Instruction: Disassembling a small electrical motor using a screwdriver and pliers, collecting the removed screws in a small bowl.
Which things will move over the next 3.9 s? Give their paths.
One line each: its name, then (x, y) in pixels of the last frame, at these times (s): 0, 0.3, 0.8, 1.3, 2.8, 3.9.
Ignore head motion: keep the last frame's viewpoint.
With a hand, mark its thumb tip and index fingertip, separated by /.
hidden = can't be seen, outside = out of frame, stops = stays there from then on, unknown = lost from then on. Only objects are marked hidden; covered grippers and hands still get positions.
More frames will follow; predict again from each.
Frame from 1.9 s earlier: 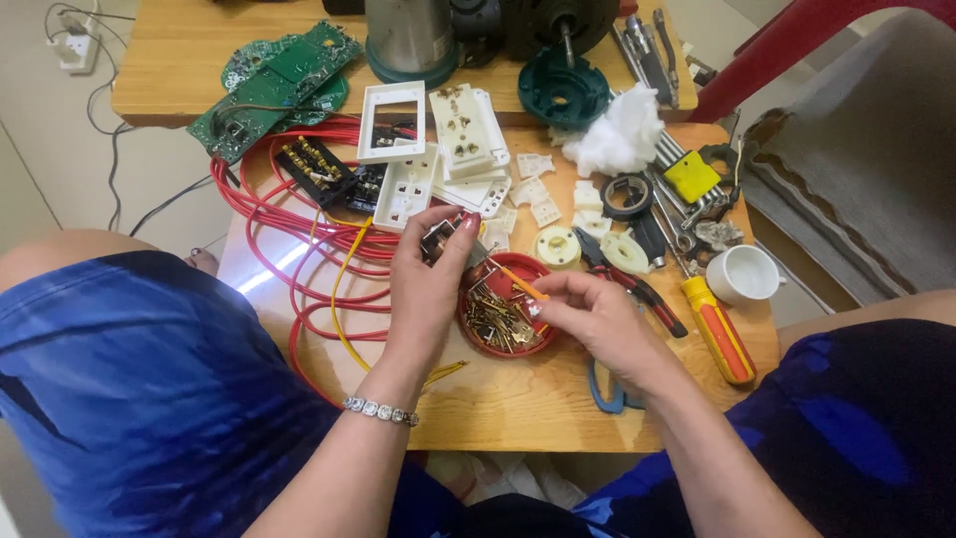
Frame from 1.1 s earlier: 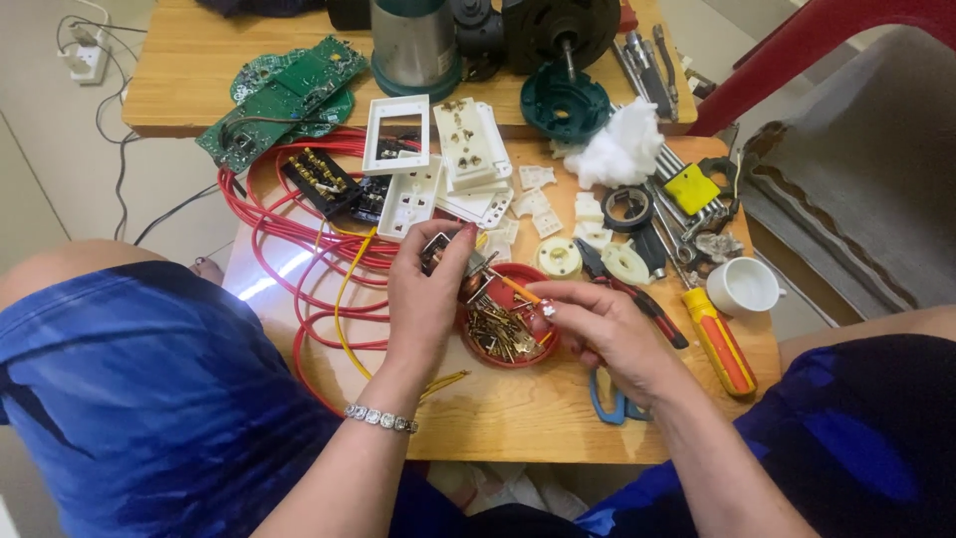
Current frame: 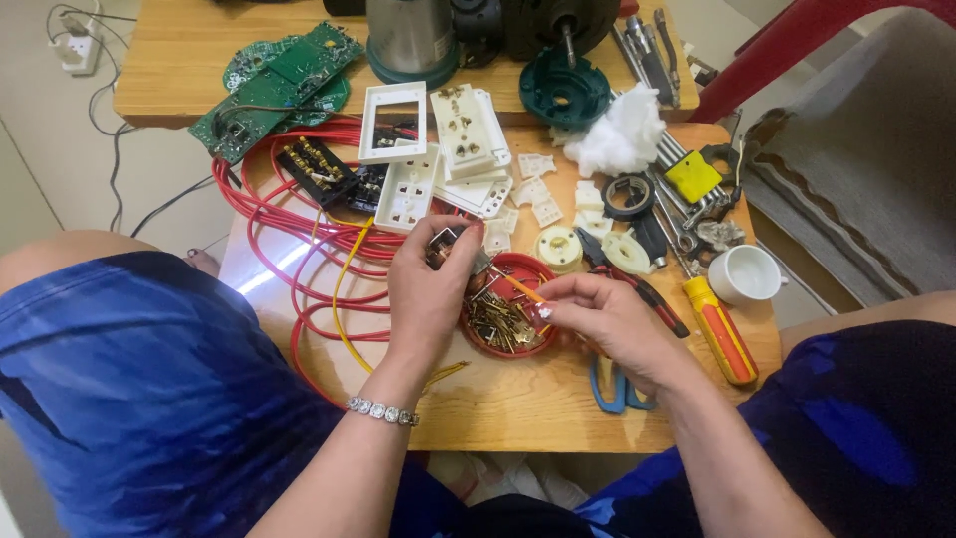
small orange screwdriver: (529, 293) (529, 292) (529, 293) (537, 306) stops
left hand: (481, 233)/(475, 228) (485, 233)/(476, 228) (485, 233)/(476, 228) (489, 233)/(477, 231) (492, 236)/(478, 232) (502, 239)/(486, 234)
right hand: (544, 313)/(537, 299) (544, 307)/(534, 290) (541, 320)/(537, 294) (536, 321)/(528, 301) (537, 326)/(529, 301) (534, 331)/(529, 296)

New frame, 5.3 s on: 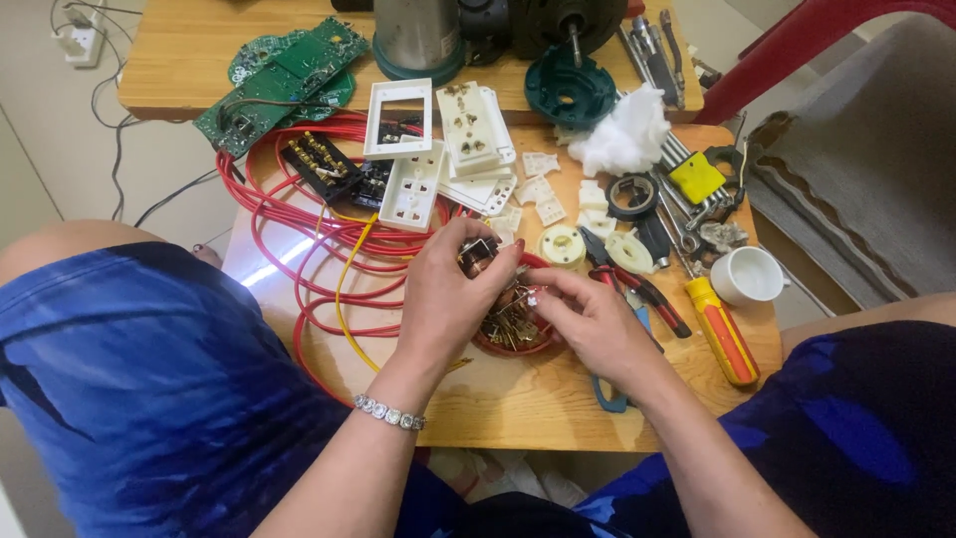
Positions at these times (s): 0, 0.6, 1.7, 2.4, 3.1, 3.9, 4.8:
small orange screwdriver: hidden (562, 294) (569, 292) (550, 312) (556, 310) stops
grey motor stator with copper coils: (494, 269) (497, 275) (474, 256) (512, 276) (519, 279) (517, 286) (514, 289)
metal motor end bracket: (476, 251) (480, 258) (442, 238) (482, 252) (481, 258) hidden hidden
left hand: (519, 256)/(496, 246) (527, 266)/(501, 254) (468, 221)/(470, 230) (518, 238)/(515, 238) (505, 236)/(517, 240) (504, 234)/(513, 241) (504, 238)/(502, 223)
right hand: (541, 305)/(525, 282) (537, 301)/(527, 293) (541, 300)/(536, 293) (496, 317)/(521, 282) (501, 311)/(516, 305) (499, 312)/(517, 315) (495, 307)/(517, 333)

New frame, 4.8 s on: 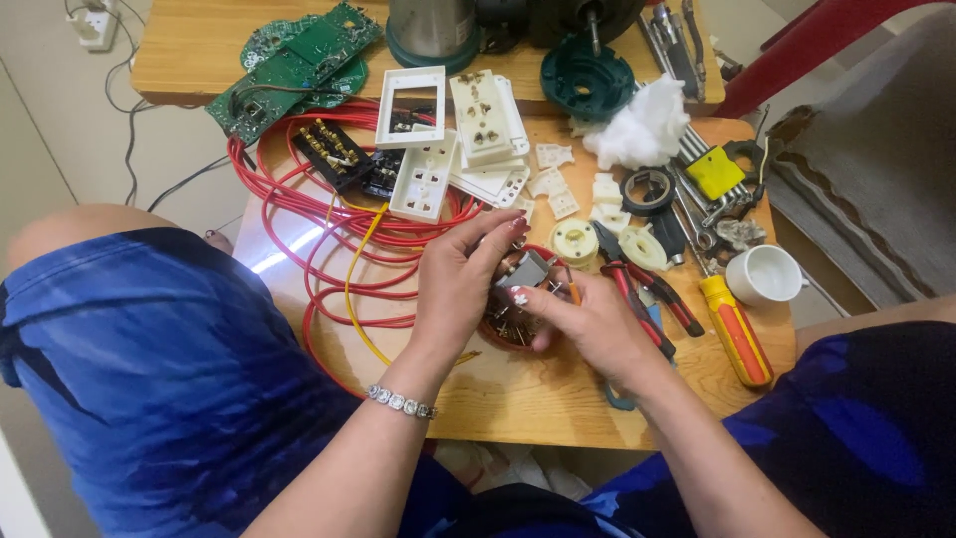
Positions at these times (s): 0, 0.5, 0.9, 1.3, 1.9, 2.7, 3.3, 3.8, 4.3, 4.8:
small orange screwdriver: (575, 293) (574, 295) (574, 292) (577, 289) (583, 288) (585, 288) (588, 285) (580, 287) (581, 284) (586, 329)
grey motor stator with copper coils: (526, 275) (526, 279) (526, 274) (529, 270) (535, 269) (537, 269) (542, 260) (534, 263) (526, 258) (525, 255)
motor rotor with end frame: (556, 282) (554, 283) (555, 280) (557, 277) (565, 276) (567, 276) (571, 271) (560, 272) (552, 274) (548, 262)
metal motor end bracket: hidden (439, 243) (452, 252) (465, 260) (461, 242) (443, 246) (429, 261) (416, 274) stops
yellow wire: (350, 275) (350, 275) (350, 275) (345, 273) (341, 267) (320, 252) (319, 263) stops
left hand: (516, 223)/(514, 208) (465, 227)/(460, 228) (466, 233)/(460, 268) (463, 231)/(453, 252) (484, 243)/(461, 238) (473, 260)/(450, 229) (472, 226)/(451, 227) (560, 297)/(534, 216) (549, 285)/(535, 235) (549, 292)/(535, 227)
right hand: (506, 293)/(528, 320) (507, 301)/(525, 320) (507, 296)/(530, 318) (511, 292)/(528, 314) (517, 288)/(536, 315) (521, 290)/(542, 317) (522, 285)/(544, 302) (517, 305)/(537, 283) (521, 305)/(541, 257) (565, 244)/(529, 276)

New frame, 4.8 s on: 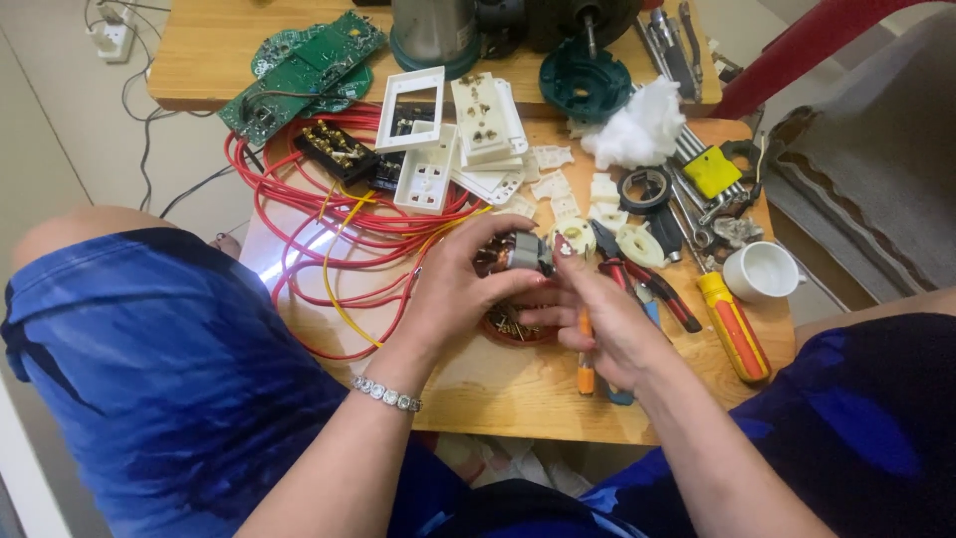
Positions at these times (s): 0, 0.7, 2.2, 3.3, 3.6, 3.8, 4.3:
small orange screwdriver: (586, 326) (587, 317) (585, 286) (488, 304) (490, 301) (493, 294) (505, 290)
grey motor stator with copper coils: (524, 253) (527, 259) (419, 230) (410, 226) (410, 222) (407, 222) (426, 222)
motor rotor with end frame: (548, 260) (553, 266) (508, 268) (464, 290) (459, 280) (464, 274) (467, 265)
left hand: (548, 288)/(533, 225) (551, 298)/(538, 227) (378, 185)/(423, 215) (359, 179)/(393, 208) (358, 187)/(429, 225) (366, 174)/(413, 207) (367, 167)/(437, 203)
right hand: (563, 241)/(530, 274) (557, 254)/(552, 275) (528, 275)/(536, 254) (458, 311)/(468, 272) (463, 305)/(468, 268) (466, 303)/(481, 279) (474, 289)/(487, 264)

